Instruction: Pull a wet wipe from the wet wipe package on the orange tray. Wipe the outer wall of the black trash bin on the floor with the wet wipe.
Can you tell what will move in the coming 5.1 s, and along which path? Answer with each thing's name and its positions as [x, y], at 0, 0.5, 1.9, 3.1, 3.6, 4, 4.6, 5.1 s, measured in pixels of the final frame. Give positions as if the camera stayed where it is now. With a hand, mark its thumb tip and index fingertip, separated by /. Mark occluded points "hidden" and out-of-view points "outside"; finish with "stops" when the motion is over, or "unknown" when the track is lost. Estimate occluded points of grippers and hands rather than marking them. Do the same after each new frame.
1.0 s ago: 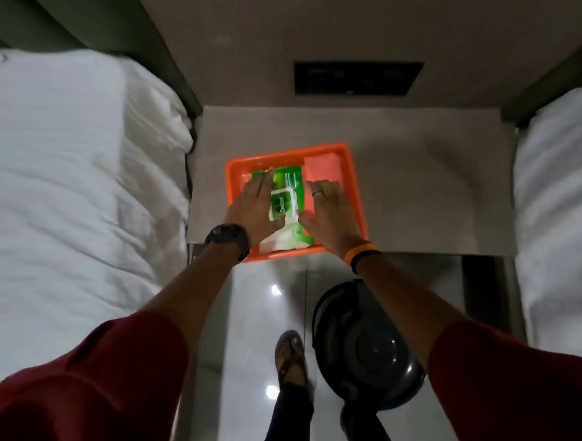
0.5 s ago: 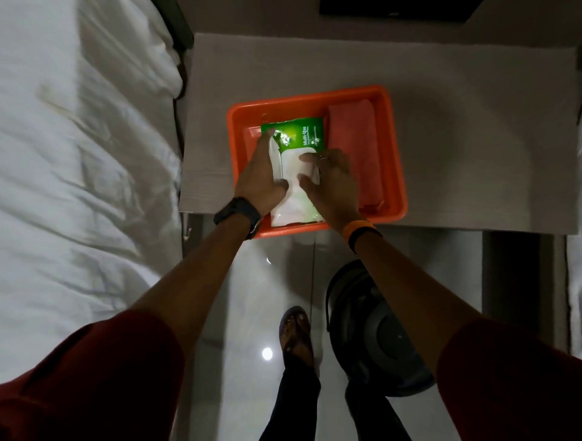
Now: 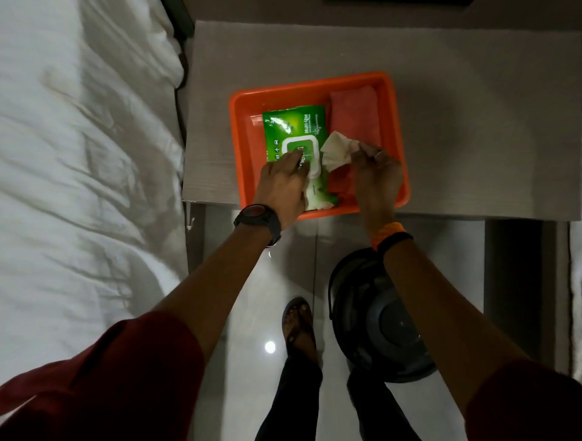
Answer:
green wet wipe package: [298, 156] [297, 146] [283, 164] stops
white wet wipe: [338, 151] [432, 242] [407, 296] [376, 312] [391, 313] [413, 306] [407, 326] [416, 341]
black pedal trash bin: [384, 316] [384, 316] [348, 313] [353, 325] [365, 325] [371, 318] [370, 339] [377, 341]
left hand: [296, 190]/[304, 159] [342, 196]/[336, 179] [373, 359]/[363, 327] [371, 362]/[367, 328] [383, 327]/[375, 297] [413, 302]/[415, 296] [394, 298]/[376, 310] [416, 324]/[400, 334]
right hand: [355, 146]/[355, 144] [477, 241]/[463, 242] [392, 296]/[397, 282] [381, 328]/[367, 314] [390, 336]/[382, 309] [412, 316]/[406, 293] [409, 343]/[403, 320] [410, 369]/[403, 342]

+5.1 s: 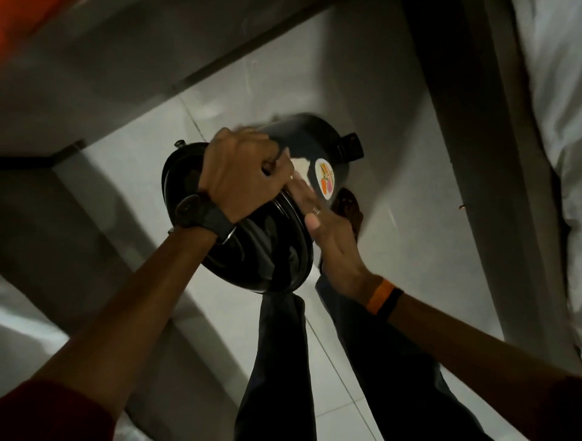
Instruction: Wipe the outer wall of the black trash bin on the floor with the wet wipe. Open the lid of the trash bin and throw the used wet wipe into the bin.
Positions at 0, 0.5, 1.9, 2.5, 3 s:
white wet wipe: [299, 173] [292, 186] hidden [335, 243] [301, 248]
black pedal trash bin: [262, 202] [262, 212] [214, 160] [245, 181] [234, 181]
left hand: [280, 149]/[262, 174] [221, 123]/[214, 155] [316, 185]/[298, 183] [287, 203]/[267, 151] outside
right hand: [302, 212]/[288, 183] [300, 208]/[290, 180] [320, 198]/[311, 198] [333, 229]/[332, 223] [314, 249]/[305, 235]

